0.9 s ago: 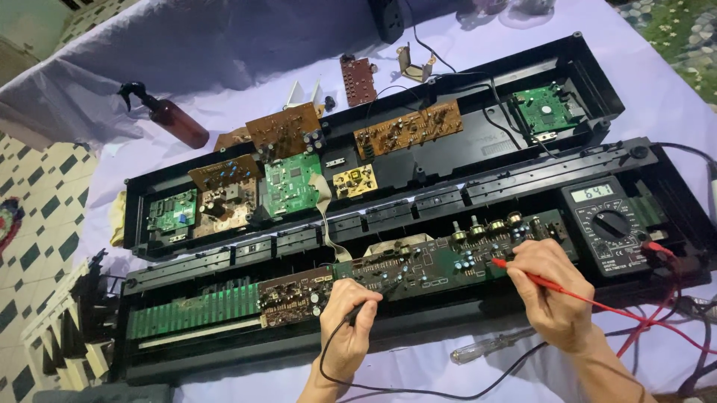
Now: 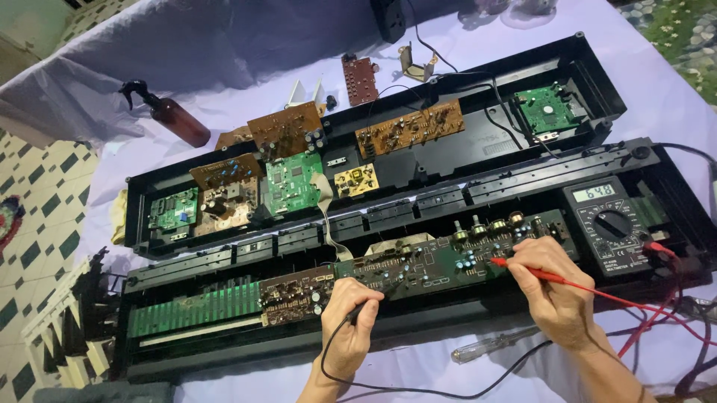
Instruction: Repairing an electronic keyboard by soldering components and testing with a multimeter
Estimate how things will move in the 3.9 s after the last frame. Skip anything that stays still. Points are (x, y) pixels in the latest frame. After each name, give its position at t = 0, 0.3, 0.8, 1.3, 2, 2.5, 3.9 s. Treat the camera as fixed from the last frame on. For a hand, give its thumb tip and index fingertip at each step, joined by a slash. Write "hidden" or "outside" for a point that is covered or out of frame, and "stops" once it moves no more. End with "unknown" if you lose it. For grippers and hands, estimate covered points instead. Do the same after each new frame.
red multimeter probe: (529, 270) (527, 271) (527, 272) (526, 276) (519, 278) (521, 279) (518, 283)
right hand: (517, 264)/(512, 271) (515, 267)/(510, 272) (512, 266)/(510, 275) (511, 270)/(507, 278) (506, 277)/(501, 282) (508, 274)/(503, 284) (505, 280)/(500, 285)

